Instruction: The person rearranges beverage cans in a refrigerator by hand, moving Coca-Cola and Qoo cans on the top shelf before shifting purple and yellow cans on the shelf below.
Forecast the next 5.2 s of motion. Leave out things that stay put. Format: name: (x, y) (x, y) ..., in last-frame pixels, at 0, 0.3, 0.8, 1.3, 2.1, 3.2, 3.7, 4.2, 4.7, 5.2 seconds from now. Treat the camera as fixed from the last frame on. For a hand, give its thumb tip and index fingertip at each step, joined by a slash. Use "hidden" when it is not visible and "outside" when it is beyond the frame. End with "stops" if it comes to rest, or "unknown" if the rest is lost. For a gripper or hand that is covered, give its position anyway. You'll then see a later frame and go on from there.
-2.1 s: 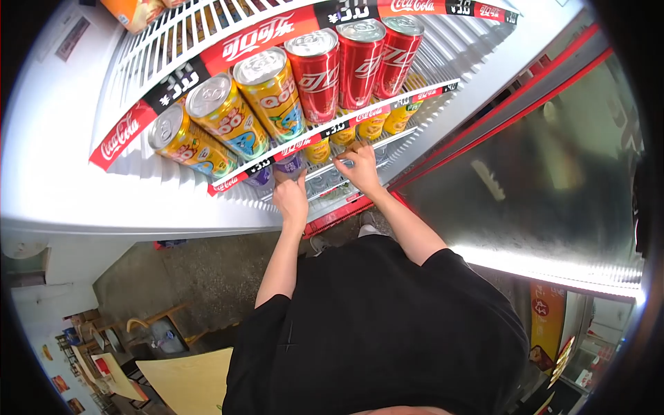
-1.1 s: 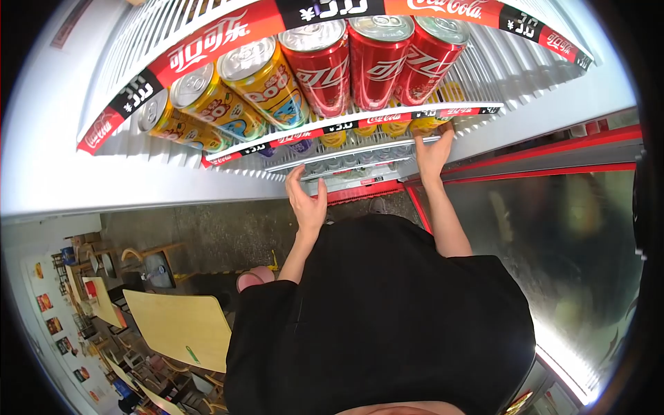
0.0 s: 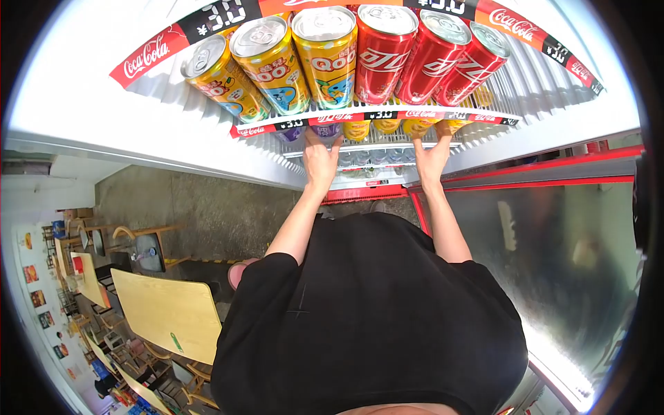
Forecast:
left hand: (342, 138)/(310, 126) (341, 137)/(311, 129) (341, 137)/(311, 129) (341, 138)/(310, 127) (340, 138)/(309, 127) (330, 159)/(306, 142) (312, 148)/(275, 137) (310, 136)/(270, 128) (314, 137)/(276, 127) (315, 144)/(279, 131)
right hand: (416, 133)/(441, 122) (410, 121)/(430, 114) (389, 138)/(407, 123) (379, 130)/(401, 113) (386, 137)/(406, 122) (353, 143)/(370, 120) stops

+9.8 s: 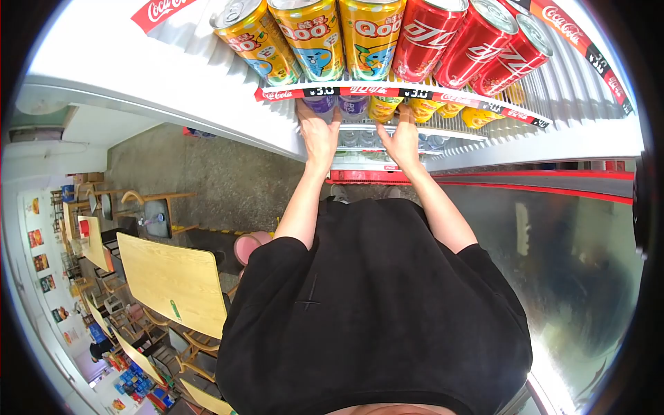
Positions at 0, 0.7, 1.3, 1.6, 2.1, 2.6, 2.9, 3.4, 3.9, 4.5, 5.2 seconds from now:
left hand: (337, 110)/(298, 94) (338, 110)/(299, 96) (338, 111)/(300, 95) (337, 111)/(294, 94) (335, 107)/(299, 96) (330, 115)/(303, 109) (328, 117)/(301, 111) (337, 137)/(320, 122) (342, 147)/(336, 126) (336, 151)/(334, 121) (343, 151)/(335, 124)
right hand: (380, 124)/(399, 103) (380, 123)/(399, 102) (380, 123)/(398, 103) (380, 124)/(399, 101) (380, 122)/(399, 103) (380, 124)/(398, 102) (377, 122)/(398, 102) (373, 118)/(399, 97) (373, 119)/(397, 101) (378, 129)/(394, 112) (415, 116)/(442, 107)

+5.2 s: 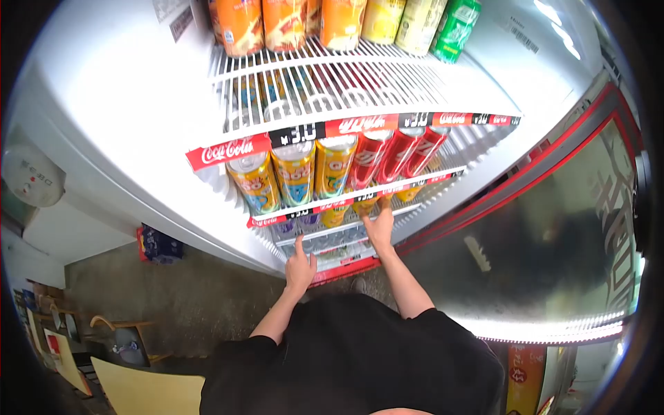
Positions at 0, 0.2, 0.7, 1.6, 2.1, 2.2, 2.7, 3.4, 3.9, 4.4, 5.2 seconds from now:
left hand: (311, 256)/(300, 235) (314, 254)/(299, 234) (326, 254)/(300, 236) (318, 251)/(298, 236) (317, 252)/(300, 235) (317, 253)/(301, 235) (324, 247)/(320, 236) (326, 243)/(323, 233) stops
right hand: (362, 210)/(380, 195) (356, 208)/(376, 192) (352, 216)/(378, 195) (350, 219)/(373, 198) (353, 219)/(373, 198) (356, 219)/(372, 200) (379, 208)/(398, 194) (374, 200)/(383, 193) (377, 203)/(385, 195) (377, 200)/(390, 189) (374, 207)/(395, 189)

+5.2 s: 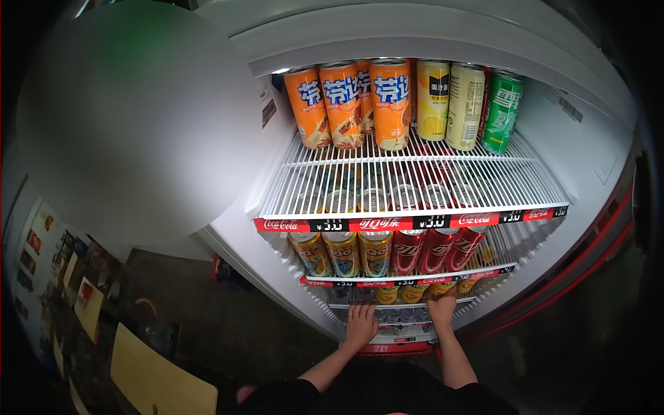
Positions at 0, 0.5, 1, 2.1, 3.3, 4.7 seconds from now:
right hand: (427, 293)/(452, 279) (426, 295)/(449, 283) (449, 301)/(465, 294) (459, 283)/(473, 279) (447, 283)/(462, 276) (447, 284)/(464, 277)

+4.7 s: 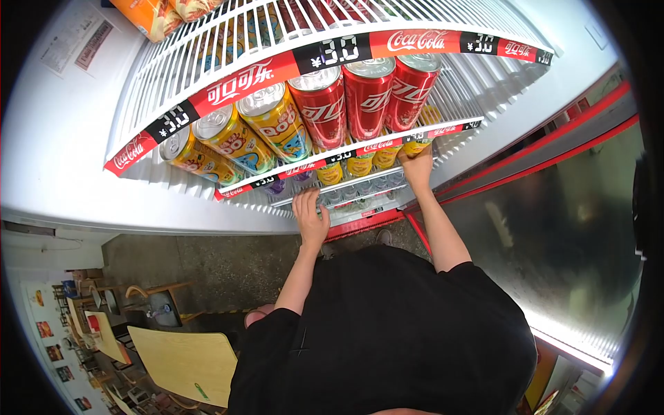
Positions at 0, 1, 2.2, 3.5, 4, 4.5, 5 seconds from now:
right hand: (399, 147)/(417, 136) (398, 148)/(420, 139) (399, 152)/(425, 137) (398, 151)/(424, 137) (399, 153)/(422, 138) (400, 150)/(418, 133) (396, 138)/(406, 127)

